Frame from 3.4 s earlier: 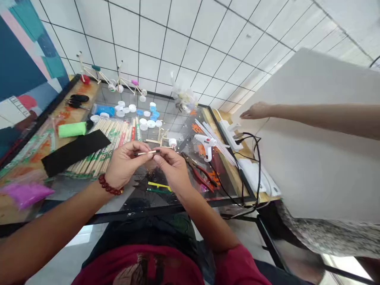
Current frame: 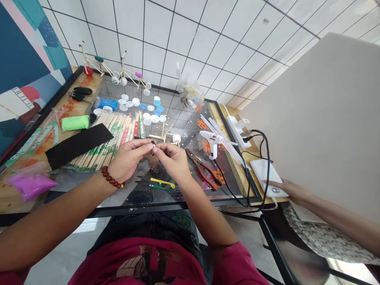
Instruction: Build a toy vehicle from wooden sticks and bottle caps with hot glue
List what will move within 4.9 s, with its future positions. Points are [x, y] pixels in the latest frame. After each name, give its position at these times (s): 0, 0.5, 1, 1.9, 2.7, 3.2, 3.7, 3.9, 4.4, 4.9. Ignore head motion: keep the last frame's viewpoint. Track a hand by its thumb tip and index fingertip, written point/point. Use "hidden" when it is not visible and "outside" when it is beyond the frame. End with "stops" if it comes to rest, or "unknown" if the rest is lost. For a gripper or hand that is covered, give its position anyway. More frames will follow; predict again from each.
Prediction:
short wooden stick with black tips: [153, 147] [146, 144] [146, 146] [144, 149] [145, 149] [145, 149] [146, 148] [147, 148] [149, 147] [150, 145]
white hot glue gun: [211, 139] [211, 139] [215, 131] [173, 144] [172, 144] [173, 145] [216, 131] [217, 136] stops
left hand: [157, 146]/[154, 144] [149, 135]/[148, 139] [148, 141]/[149, 138] [150, 142]/[152, 139] [151, 142]/[152, 140] [152, 142]/[152, 140] [153, 142]/[152, 141] [153, 143]/[151, 140] [153, 144]/[150, 141] [151, 142]/[152, 139]
right hand: [150, 148]/[149, 150] [216, 148]/[220, 148] [213, 135]/[213, 133] [179, 156]/[179, 146] [178, 155]/[179, 145] [178, 155]/[178, 146] [212, 137]/[215, 135] [216, 140]/[217, 139] [235, 155]/[237, 157] [151, 148]/[148, 149]

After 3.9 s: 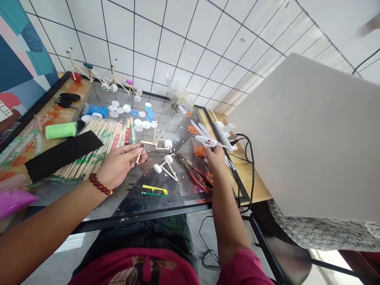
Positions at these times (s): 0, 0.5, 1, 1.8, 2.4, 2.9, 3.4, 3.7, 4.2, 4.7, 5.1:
short wooden stick with black tips: [139, 155] [140, 153] [142, 152] [146, 152] [146, 153] [145, 152] [148, 154] [143, 156] [148, 163] [146, 159] [152, 153]
left hand: [145, 150]/[143, 147] [145, 151]/[142, 147] [142, 149]/[144, 146] [147, 150]/[145, 147] [146, 149]/[143, 147] [146, 151]/[144, 148] [150, 152]/[150, 152] [149, 151]/[148, 153] [154, 159]/[153, 167] [152, 153]/[148, 167] [150, 152]/[148, 159]
right hand: [206, 145]/[207, 143] [223, 159]/[225, 160] [143, 155]/[140, 156] [147, 157]/[146, 164] [146, 157]/[145, 162] [147, 158]/[144, 163] [145, 154]/[143, 163] [148, 153]/[148, 153] [152, 153]/[150, 156] [151, 153]/[151, 155] [158, 148]/[157, 149]

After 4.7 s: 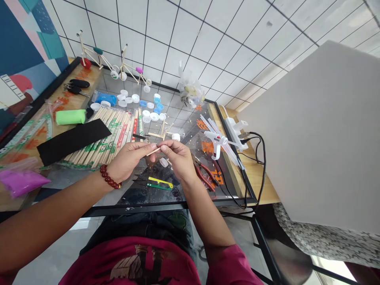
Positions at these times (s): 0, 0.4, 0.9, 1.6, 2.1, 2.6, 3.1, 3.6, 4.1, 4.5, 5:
short wooden stick with black tips: [154, 151] [160, 145] [159, 144] [155, 148] [151, 154] [143, 143] [142, 148] [141, 152] [141, 154] [158, 153] [158, 153]
stick frame with one bottle cap wheel: [165, 135] [165, 135] [165, 135] [165, 135] [165, 135] [165, 135] [165, 135] [166, 136] [164, 136] [156, 124] [150, 127]
left hand: [160, 145]/[155, 159] [159, 143]/[155, 151] [154, 143]/[153, 149] [156, 149]/[155, 144] [154, 149]/[148, 145] [148, 137]/[142, 138] [148, 140]/[145, 135] [148, 143]/[146, 138] [148, 143]/[147, 138] [154, 138]/[148, 129] [155, 143]/[149, 121]
right hand: [159, 145]/[159, 147] [166, 141]/[165, 142] [166, 142]/[163, 143] [163, 150]/[159, 151] [152, 158]/[150, 156] [165, 149]/[163, 149] [185, 138]/[183, 134] [176, 140]/[176, 125] [172, 143]/[169, 132] [157, 139]/[160, 130] [142, 146]/[146, 130]

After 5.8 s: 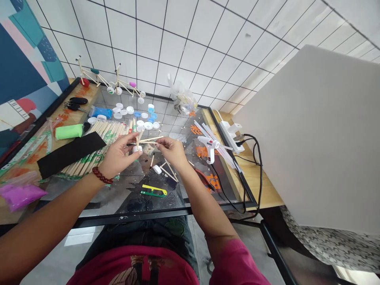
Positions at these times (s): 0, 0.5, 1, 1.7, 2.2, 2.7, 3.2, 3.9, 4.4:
stick frame with one bottle cap wheel: [144, 142] [144, 144] [144, 144] [147, 145] [148, 144] [151, 136] [149, 139] stops
left hand: [144, 152]/[140, 134] [145, 154]/[143, 136] [145, 154]/[142, 134] [149, 154]/[143, 132] [149, 153]/[145, 131] [153, 139]/[150, 128] [151, 141]/[148, 130] [152, 144]/[151, 131] [155, 143]/[152, 133]
right hand: [156, 145]/[154, 143] [160, 149]/[156, 145] [160, 148]/[156, 144] [165, 150]/[162, 146] [165, 150]/[161, 145] [171, 148]/[167, 139] [165, 149]/[160, 146] stops

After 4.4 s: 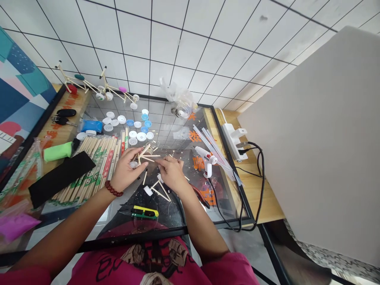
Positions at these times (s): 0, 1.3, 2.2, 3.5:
stick frame with one bottle cap wheel: [144, 157] [145, 161] [143, 158] [124, 148]
left hand: [147, 162]/[144, 149] [146, 166]/[144, 148] [144, 163]/[142, 148] [131, 155]/[123, 140]
right hand: [161, 166]/[153, 162] [161, 162]/[159, 159] [158, 164]/[155, 164] [167, 168]/[166, 170]

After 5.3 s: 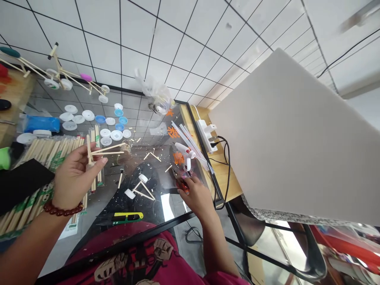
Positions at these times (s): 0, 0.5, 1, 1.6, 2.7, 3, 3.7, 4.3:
short wooden stick with black tips: [120, 180] [120, 180] [120, 180] [120, 180] [120, 180] [120, 180] [122, 173] [144, 165]
stick frame with one bottle cap wheel: [99, 154] [102, 156] [106, 157] [107, 157] [98, 153] [75, 144] [98, 153] [115, 159]
red-handled pliers: [180, 181] [189, 185] [189, 185] [189, 185] [189, 185] [189, 185] [189, 185] hidden
left hand: [108, 159]/[98, 143] [109, 161]/[99, 142] [113, 163]/[102, 143] [113, 163]/[104, 145] [108, 160]/[96, 141] [91, 152]/[75, 135] unknown
right hand: [181, 187]/[180, 182] [140, 154]/[137, 154] [144, 152]/[144, 147] [139, 156]/[138, 154] [122, 211]/[120, 212] [125, 208]/[123, 208] [129, 174]/[125, 175] [159, 171]/[158, 173]

